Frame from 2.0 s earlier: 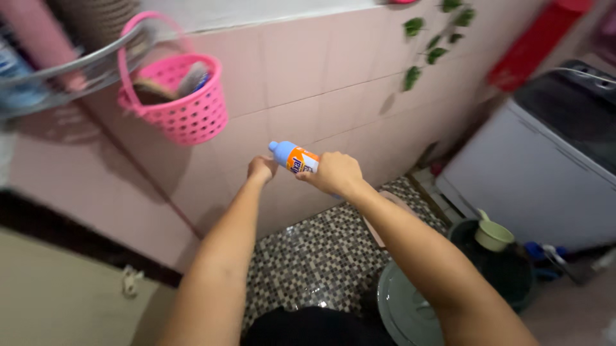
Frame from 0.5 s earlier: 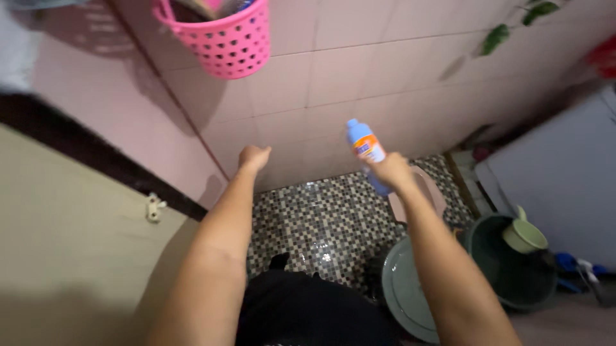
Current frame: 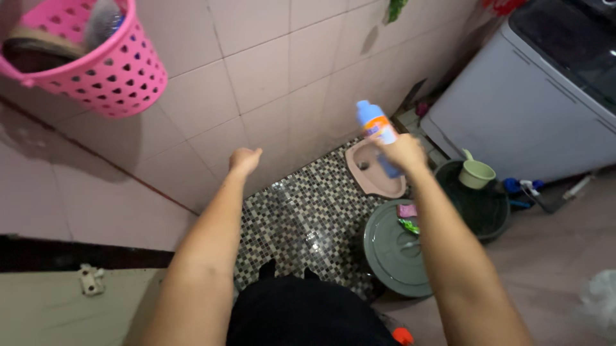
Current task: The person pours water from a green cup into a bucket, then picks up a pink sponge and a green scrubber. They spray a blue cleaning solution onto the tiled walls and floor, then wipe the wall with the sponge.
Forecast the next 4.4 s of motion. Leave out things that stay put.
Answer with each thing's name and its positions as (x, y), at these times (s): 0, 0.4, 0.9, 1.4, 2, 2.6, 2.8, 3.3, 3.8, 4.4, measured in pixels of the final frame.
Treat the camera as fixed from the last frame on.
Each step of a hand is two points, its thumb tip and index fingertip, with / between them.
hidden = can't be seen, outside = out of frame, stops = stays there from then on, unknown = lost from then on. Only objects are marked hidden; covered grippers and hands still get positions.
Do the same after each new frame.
blue cleaner bottle with orange label: (382, 137) (400, 146) (406, 150) (331, 160) (253, 186) (371, 157) (395, 156) (400, 160) (363, 170) (279, 191)
left hand: (260, 151)/(255, 158) (270, 145)/(264, 149) (272, 148)/(267, 153) (252, 165)/(248, 173) (200, 197)/(200, 207) (264, 174)/(261, 182) (282, 168)/(278, 175) (295, 157)/(293, 158) (278, 163)/(276, 165) (218, 192)/(215, 195)
right hand: (370, 141)/(393, 149) (387, 145)/(412, 154) (395, 146)/(420, 158) (322, 165)/(346, 165) (243, 196)/(270, 187) (360, 158)/(380, 166) (386, 154)/(408, 165) (392, 158)/(413, 170) (354, 170)/(376, 176) (270, 198)/(292, 192)

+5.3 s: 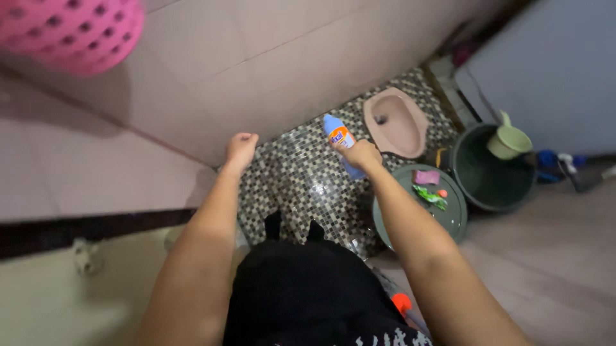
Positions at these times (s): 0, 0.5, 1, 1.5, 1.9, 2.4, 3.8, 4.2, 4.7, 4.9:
blue cleaner bottle with orange label: (344, 145) (413, 133) (354, 148) (277, 169) (301, 161) (381, 135) (277, 180) (306, 173) (370, 147) (368, 145)
left hand: (255, 136)/(252, 138) (293, 124)/(290, 124) (252, 142)/(250, 144) (230, 160)/(230, 163) (242, 159)/(242, 164) (295, 134)/(293, 137) (219, 183)/(221, 188) (235, 172)/(236, 175) (269, 157)/(267, 162) (272, 157)/(269, 160)
right hand: (334, 146)/(357, 151) (404, 131)/(425, 143) (344, 146)/(366, 152) (267, 172)/(291, 170) (293, 164)/(314, 163) (372, 132)/(389, 141) (268, 182)/(288, 179) (297, 173)/(317, 173) (361, 143)/(381, 149) (357, 142)/(376, 144)

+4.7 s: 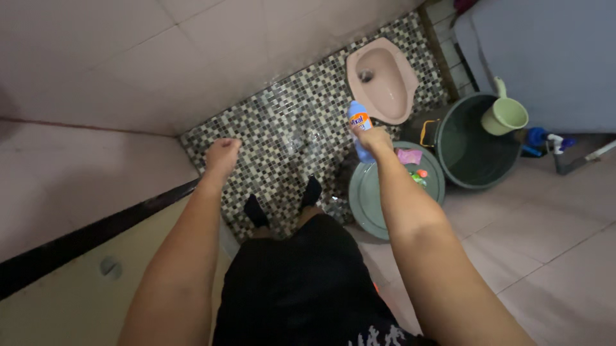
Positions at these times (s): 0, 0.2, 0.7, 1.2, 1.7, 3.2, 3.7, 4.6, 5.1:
blue cleaner bottle with orange label: (362, 131) (359, 130) (192, 73) outside (29, 129) (177, 138) (209, 139) (230, 148) (240, 164)
left hand: (237, 142)/(236, 146) (241, 141)/(239, 143) (141, 127)/(147, 133) outside (54, 160)/(64, 163) (133, 189)/(142, 190) (140, 200)/(152, 202) (155, 202)/(165, 206) (160, 212)/(170, 213)
right hand: (351, 126)/(375, 134) (346, 126)/(370, 128) (186, 92)/(220, 69) outside/(42, 32) (40, 172)/(93, 105) (171, 164)/(210, 129) (201, 162)/(236, 133) (220, 164)/(247, 138) (230, 178)/(259, 156)

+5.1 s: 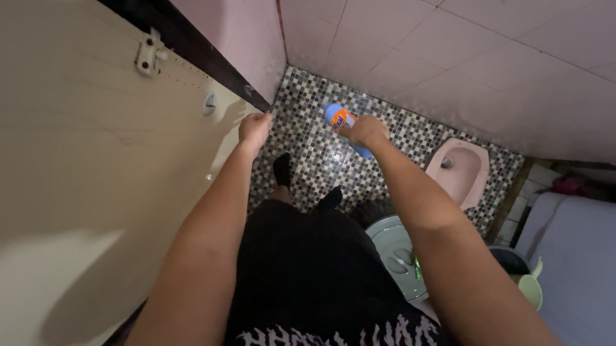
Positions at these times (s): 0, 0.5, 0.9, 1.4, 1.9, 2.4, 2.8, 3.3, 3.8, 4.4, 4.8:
blue cleaner bottle with orange label: (346, 129) (345, 137) (365, 142) (433, 187) (452, 227) (421, 269) (385, 267) (390, 269) (393, 270) stops
left hand: (269, 116)/(269, 122) (273, 120)/(271, 123) (286, 119)/(282, 126) (364, 139)/(360, 139) (452, 245)/(452, 235) (437, 290)/(421, 278) (397, 254)/(387, 247) (411, 257)/(400, 249) (413, 255)/(404, 247) (417, 256)/(407, 249) (419, 260)/(408, 250)
right hand: (335, 132)/(360, 135) (334, 141)/(359, 139) (355, 143)/(378, 148) (420, 183)/(418, 188) (426, 223)/(447, 233) (414, 260)/(406, 256) (396, 267)/(381, 257) (404, 268)/(385, 262) (407, 270)/(389, 261) stops

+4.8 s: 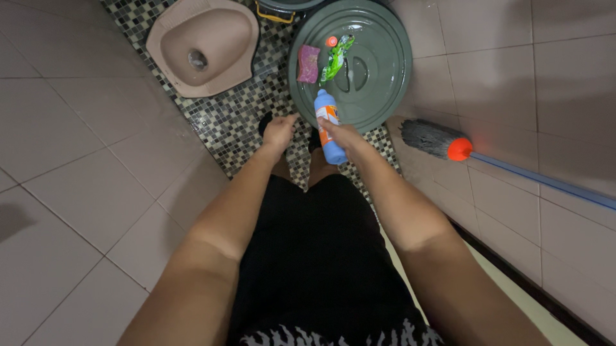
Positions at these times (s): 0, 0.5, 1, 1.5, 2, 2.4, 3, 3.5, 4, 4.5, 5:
blue cleaner bottle with orange label: (329, 127) (329, 126) (330, 133) (329, 138) (331, 140) (330, 142) (332, 143) (337, 142) (339, 138) (336, 125) (335, 130)
right hand: (319, 119)/(325, 130) (320, 121)/(326, 131) (319, 125)/(326, 133) (319, 132)/(325, 142) (320, 134)/(324, 142) (319, 134)/(326, 142) (321, 138)/(329, 145) (325, 135)/(331, 142) (328, 132)/(336, 140) (324, 121)/(329, 128) (324, 126)/(329, 132)

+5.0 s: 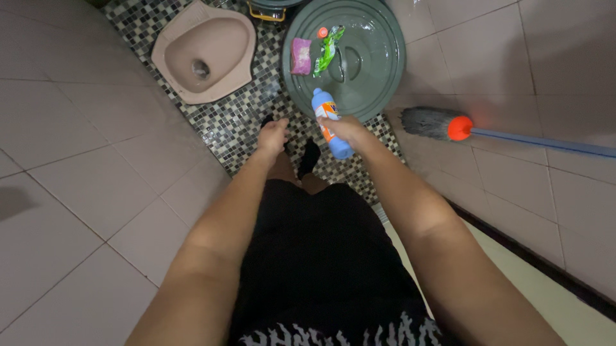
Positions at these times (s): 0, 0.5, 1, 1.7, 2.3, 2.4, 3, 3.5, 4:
blue cleaner bottle with orange label: (331, 123) (332, 131) (337, 137) (332, 138) (333, 127) (335, 122) (335, 119) (328, 126) (330, 130)
right hand: (319, 119)/(326, 125) (319, 129)/(328, 134) (323, 132)/(332, 138) (320, 134)/(330, 138) (321, 122)/(328, 128) (322, 117)/(326, 124) (322, 113)/(327, 121) (314, 123)/(324, 128) (316, 127)/(324, 135)

